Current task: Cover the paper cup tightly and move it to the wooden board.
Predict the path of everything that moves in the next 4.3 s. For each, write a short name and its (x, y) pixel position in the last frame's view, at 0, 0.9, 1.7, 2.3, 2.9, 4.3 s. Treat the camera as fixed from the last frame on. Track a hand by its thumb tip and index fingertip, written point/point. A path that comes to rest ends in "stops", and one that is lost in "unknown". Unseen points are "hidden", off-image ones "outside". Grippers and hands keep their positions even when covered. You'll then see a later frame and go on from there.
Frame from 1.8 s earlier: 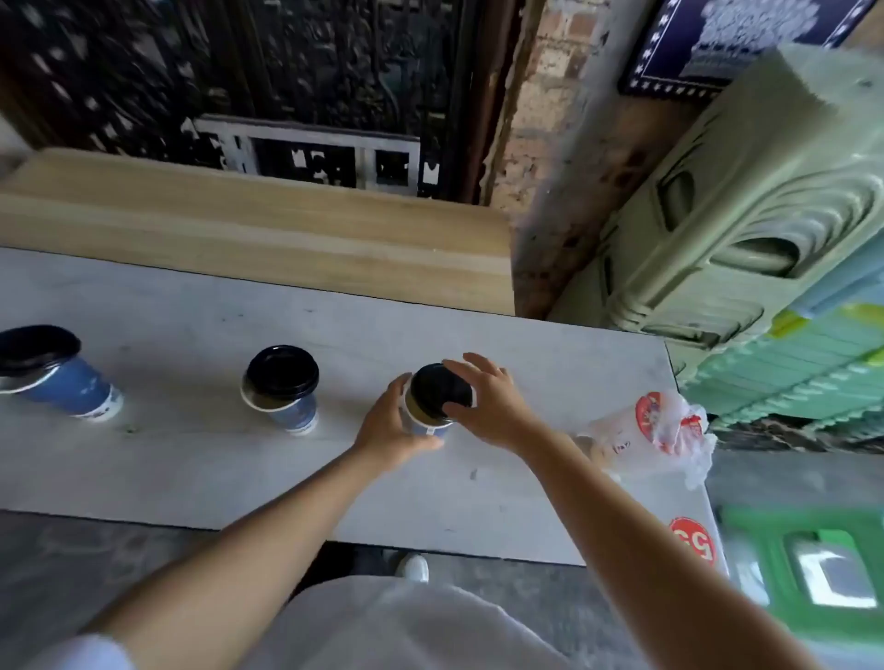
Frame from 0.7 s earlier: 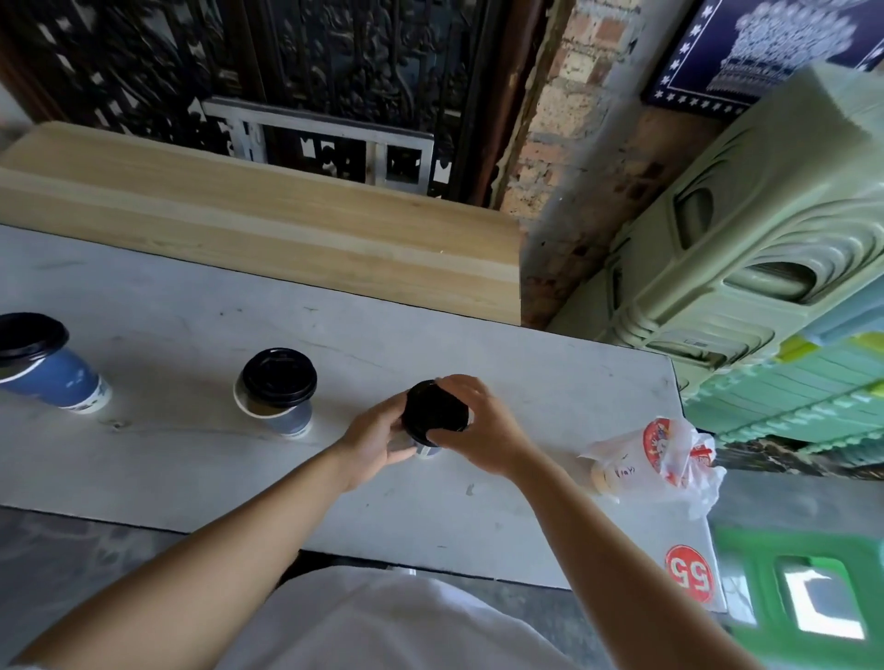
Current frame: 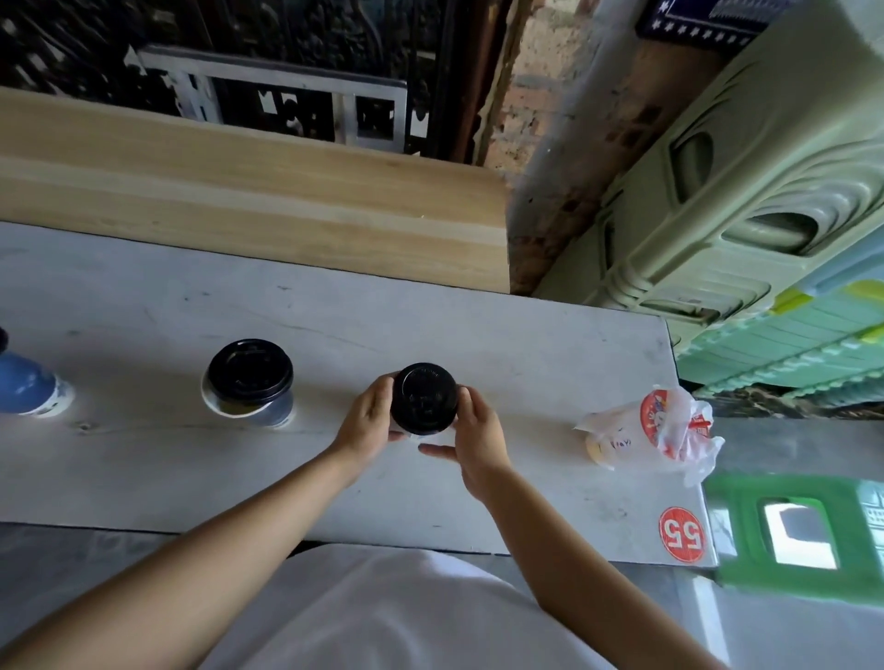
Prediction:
blue paper cup: (420, 430) (414, 440) (416, 442) (412, 444) (422, 446) (428, 450)
left hand: (388, 377)/(411, 376) (381, 390)/(393, 408) (389, 384)/(410, 370) (376, 397)/(393, 394) (391, 383)/(392, 405) (412, 445)/(422, 381)
right hand: (459, 392)/(436, 392) (462, 403)/(439, 394) (464, 400)/(450, 388) (450, 415)/(440, 403) (468, 392)/(445, 398) (451, 445)/(452, 390)

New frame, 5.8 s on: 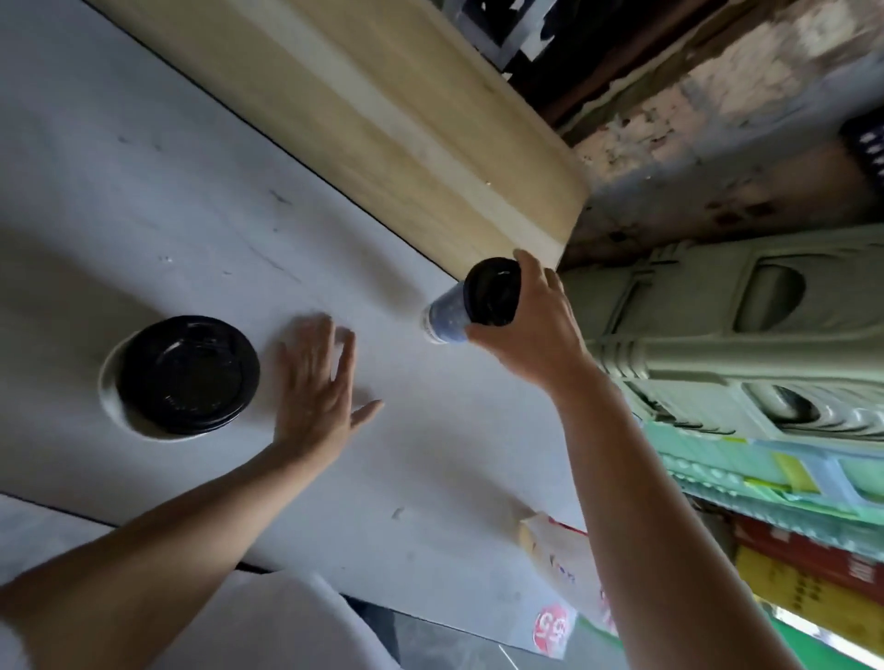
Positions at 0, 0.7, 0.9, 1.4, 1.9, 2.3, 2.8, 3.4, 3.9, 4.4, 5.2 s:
blue paper cup: (450, 312) (496, 250) (480, 251) (472, 260) (467, 255) (468, 237) (498, 235) (532, 243) (492, 297) (498, 298) (485, 301)
black plastic cup lid: (493, 292) (532, 209) (513, 212) (499, 223) (505, 218) (499, 202) (464, 236) (476, 274) (458, 305) (464, 302) (443, 306)
left hand: (376, 406)/(342, 341) (364, 372)/(344, 329) stops
right hand: (470, 325)/(516, 246) (509, 237)/(541, 163) (491, 239)/(518, 172) (483, 249)/(500, 186) (471, 245)/(536, 179) (442, 243)/(472, 203) (513, 262)/(501, 197) (542, 250)/(519, 211) (524, 294)/(511, 256) (536, 313)/(533, 258) (522, 305)/(511, 240)

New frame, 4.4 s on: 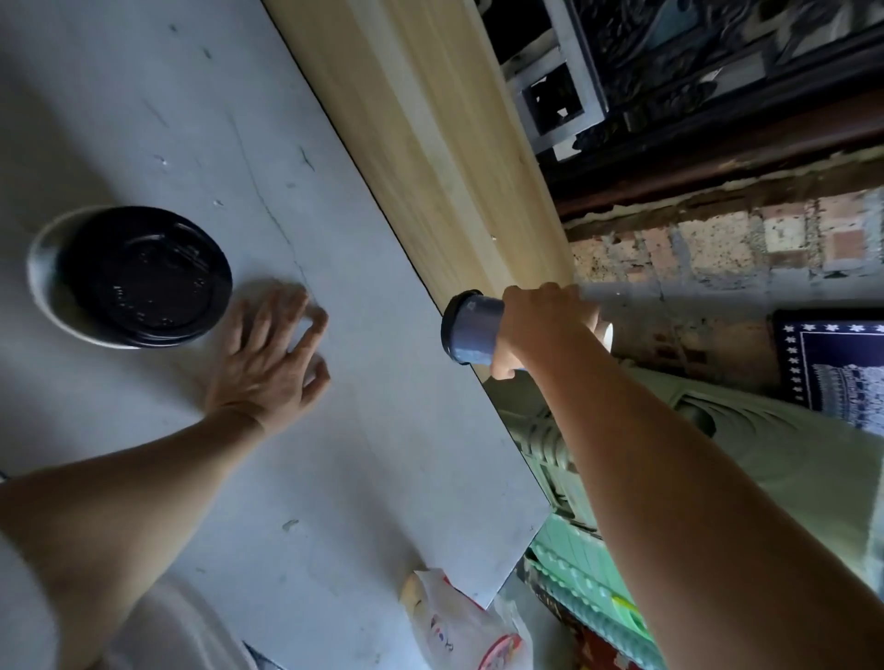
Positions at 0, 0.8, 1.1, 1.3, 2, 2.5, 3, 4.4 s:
blue paper cup: (490, 332) (483, 328) (479, 322) (477, 326) (502, 263) (465, 280) (468, 290) (468, 290)
black plastic cup lid: (453, 325) (437, 320) (432, 313) (433, 317) (549, 242) (505, 272) stops
left hand: (317, 361)/(313, 313) (315, 361)/(315, 310) (312, 362)/(314, 311) (313, 362)/(315, 311) (322, 359)/(318, 303) (318, 358)/(318, 304) (318, 358)/(316, 305) outside/(3, 340)
right hand: (513, 360)/(525, 311) (507, 347)/(517, 285) (506, 343)/(513, 281) (502, 345)/(510, 294) (472, 267)/(524, 253) (437, 280)/(467, 269) (426, 321)/(466, 305) (198, 491)/(237, 458)

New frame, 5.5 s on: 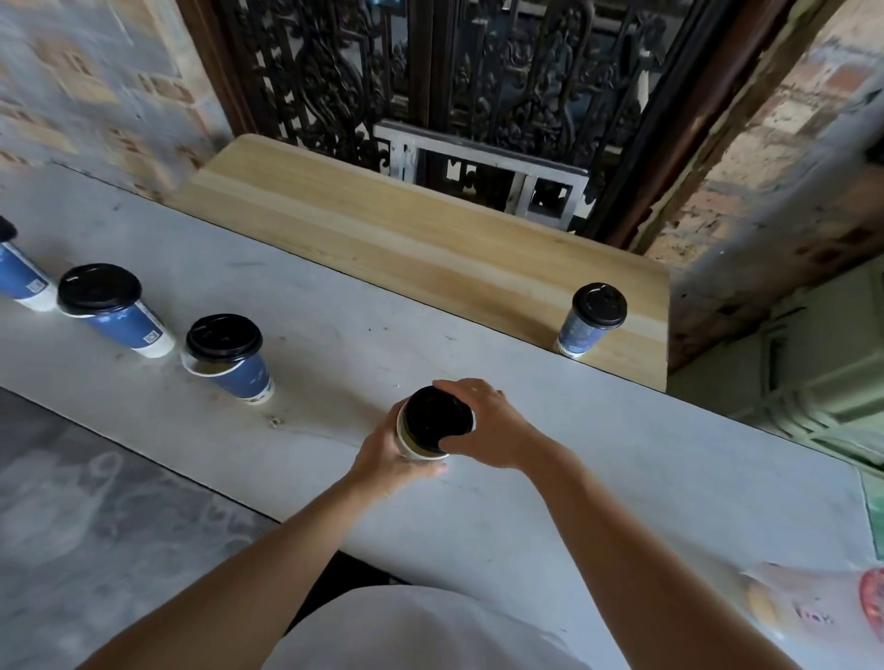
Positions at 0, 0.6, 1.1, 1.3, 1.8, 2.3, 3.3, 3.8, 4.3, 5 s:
blue paper cup: (414, 439) (430, 441) (425, 459) (423, 461) (438, 465) (433, 465) (440, 480) (441, 478) (439, 488) (443, 485)
black plastic cup lid: (438, 417) (438, 388) (436, 428) (438, 430) (434, 425) (439, 430) (445, 441) (443, 444) (450, 452) (448, 450)
left hand: (445, 468)/(426, 403) (455, 463)/(429, 417) (446, 467)/(430, 410) (448, 470)/(429, 413) (402, 408)/(422, 409) (405, 411)/(425, 412) (408, 419)/(414, 437) (405, 422)/(429, 418) (412, 428)/(420, 445) (413, 427)/(435, 422)
right hand: (443, 439)/(433, 380) (448, 421)/(448, 348) (450, 455)/(437, 391) (453, 454)/(435, 395) (471, 418)/(459, 408) (475, 424)/(454, 415) (483, 431)/(460, 424) (479, 435)/(457, 429) (487, 442)/(462, 434) (486, 441)/(463, 433)

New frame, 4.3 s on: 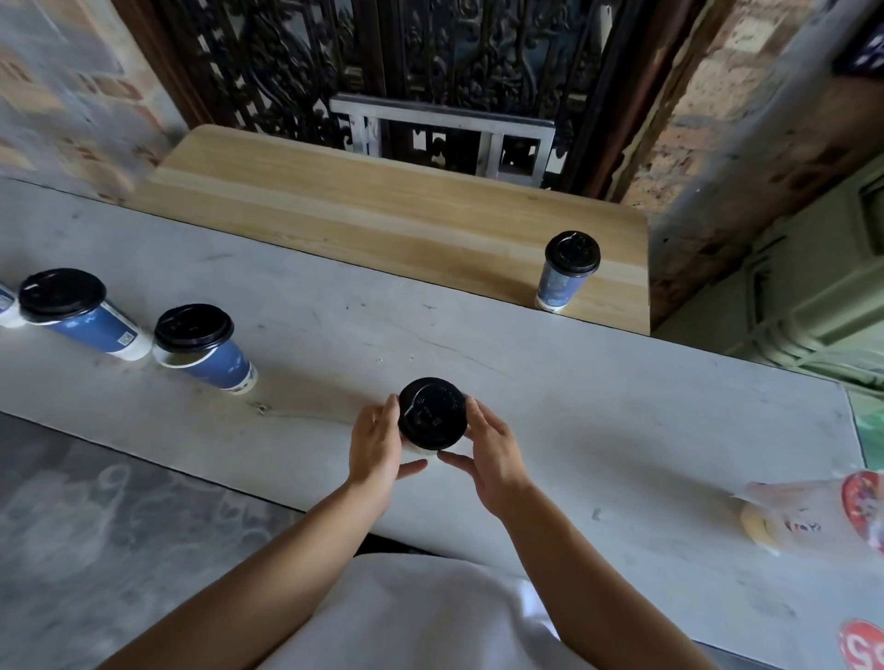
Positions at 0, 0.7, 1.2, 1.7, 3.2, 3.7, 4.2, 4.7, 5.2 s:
blue paper cup: (423, 448) (426, 445) (426, 449) (426, 452) (429, 452) (429, 449) (430, 452) (439, 424) (452, 347)
black plastic cup lid: (432, 413) (430, 412) (435, 412) (432, 416) (434, 415) (433, 414) (432, 416) (430, 379) (412, 349)
left hand: (392, 395)/(402, 410) (393, 394)/(415, 387) (394, 404)/(408, 410) (391, 397)/(404, 407) (396, 397)/(403, 405) (396, 392)/(420, 381) (384, 409)/(405, 412) (412, 429)/(413, 424) (420, 453)/(370, 426)
right hand: (467, 399)/(442, 395) (466, 398)/(443, 393) (469, 405)/(448, 395) (467, 402)/(444, 396) (466, 401)/(448, 396) (470, 402)/(448, 394) (459, 458)/(448, 409) (421, 440)/(444, 414) (455, 373)/(457, 325)

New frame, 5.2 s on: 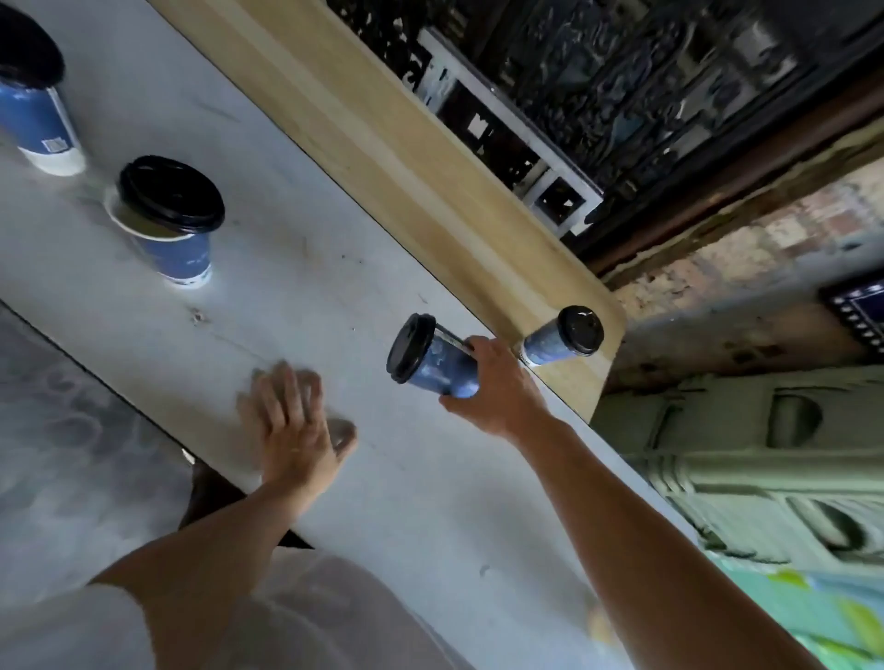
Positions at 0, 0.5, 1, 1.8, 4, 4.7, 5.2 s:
blue paper cup: (450, 367) (482, 306) (501, 291) (493, 309) (474, 270) stops
black plastic cup lid: (410, 348) (444, 323) (461, 309) (454, 324) (501, 247) stops
left hand: (350, 443)/(309, 391) (348, 428)/(311, 386) (348, 425)/(311, 383) (347, 425)/(309, 382) (350, 379)/(303, 366) (268, 431)/(287, 397) (76, 329)/(77, 294)
right hand: (444, 396)/(465, 348) (509, 311)/(487, 265) (530, 289)/(513, 252) (524, 310)/(507, 270) (414, 376)/(430, 353) (372, 465)/(405, 419) (323, 451)/(380, 435)

